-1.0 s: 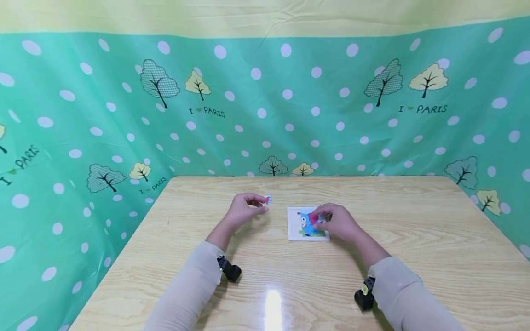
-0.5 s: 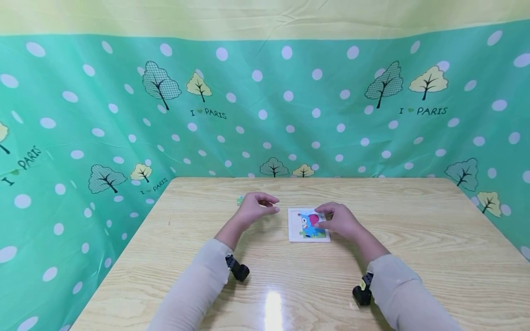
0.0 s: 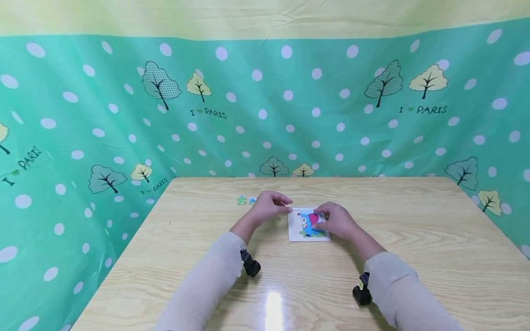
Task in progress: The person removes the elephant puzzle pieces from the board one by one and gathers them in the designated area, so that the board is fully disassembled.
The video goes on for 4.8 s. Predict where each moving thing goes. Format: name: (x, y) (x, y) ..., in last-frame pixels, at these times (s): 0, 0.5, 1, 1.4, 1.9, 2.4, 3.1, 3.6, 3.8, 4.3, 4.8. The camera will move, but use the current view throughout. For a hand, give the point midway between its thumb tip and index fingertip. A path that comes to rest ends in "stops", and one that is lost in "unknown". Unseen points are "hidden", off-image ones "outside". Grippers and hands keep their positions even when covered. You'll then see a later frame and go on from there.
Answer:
left hand: (289, 208) (297, 215) (297, 216) (298, 216) (300, 217) (301, 217) (302, 215) (302, 216) (301, 216) (300, 215) (298, 213)

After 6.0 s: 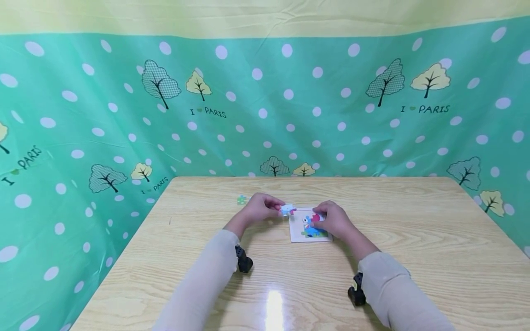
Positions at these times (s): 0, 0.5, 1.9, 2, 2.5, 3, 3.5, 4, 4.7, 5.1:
white, blue and pink puzzle piece: (287, 210) (275, 209) (267, 212) stops
left hand: (280, 211) (267, 211) (259, 213) (260, 213) (266, 205) (275, 207) (286, 212) (298, 217) (306, 223) (307, 225)

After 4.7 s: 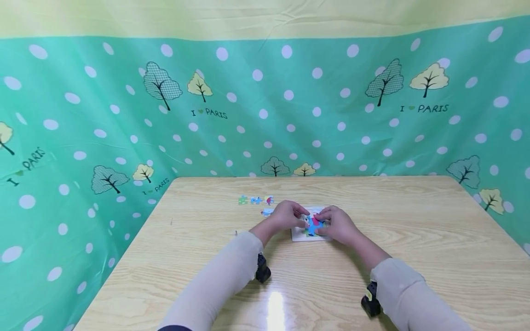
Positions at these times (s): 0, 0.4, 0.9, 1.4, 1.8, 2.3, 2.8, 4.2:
elephant face puzzle piece: (309, 222) (309, 221) (308, 222) (309, 221) (309, 220) (309, 219) (307, 216) (278, 211)
left hand: (307, 222) (308, 224) (309, 226) (308, 225) (308, 224) (308, 223) (304, 218) (275, 211)

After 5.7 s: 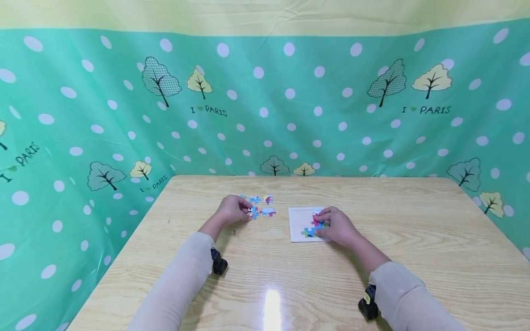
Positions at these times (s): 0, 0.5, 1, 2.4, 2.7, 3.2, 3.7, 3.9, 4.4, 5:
left hand: (247, 215) (247, 214) (255, 210) (305, 234) stops

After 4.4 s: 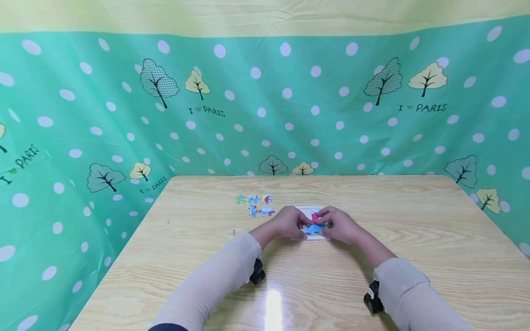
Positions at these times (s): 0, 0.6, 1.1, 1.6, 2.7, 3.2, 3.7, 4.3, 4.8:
blue and green elephant legs puzzle piece: (309, 230) (308, 229) (307, 228) (301, 223) (283, 220) (271, 222) (260, 218) (247, 213) (237, 211)
left hand: (308, 233) (306, 233) (304, 230) (298, 225) (279, 223) (268, 223) (254, 219) (238, 214) (230, 213)

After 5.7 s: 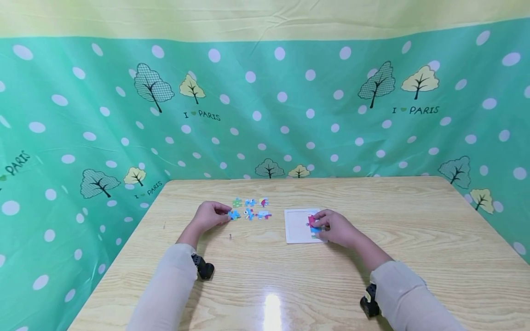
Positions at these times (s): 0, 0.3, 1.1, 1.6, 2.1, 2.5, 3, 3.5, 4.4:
left hand: (226, 215) (227, 215) (238, 209) (250, 211) (263, 212) (270, 214) (284, 223) (296, 225) (306, 223)
right hand: (312, 235) (312, 234) (312, 233) (312, 233) (315, 228) (316, 225) (315, 220) (315, 221) (314, 233)

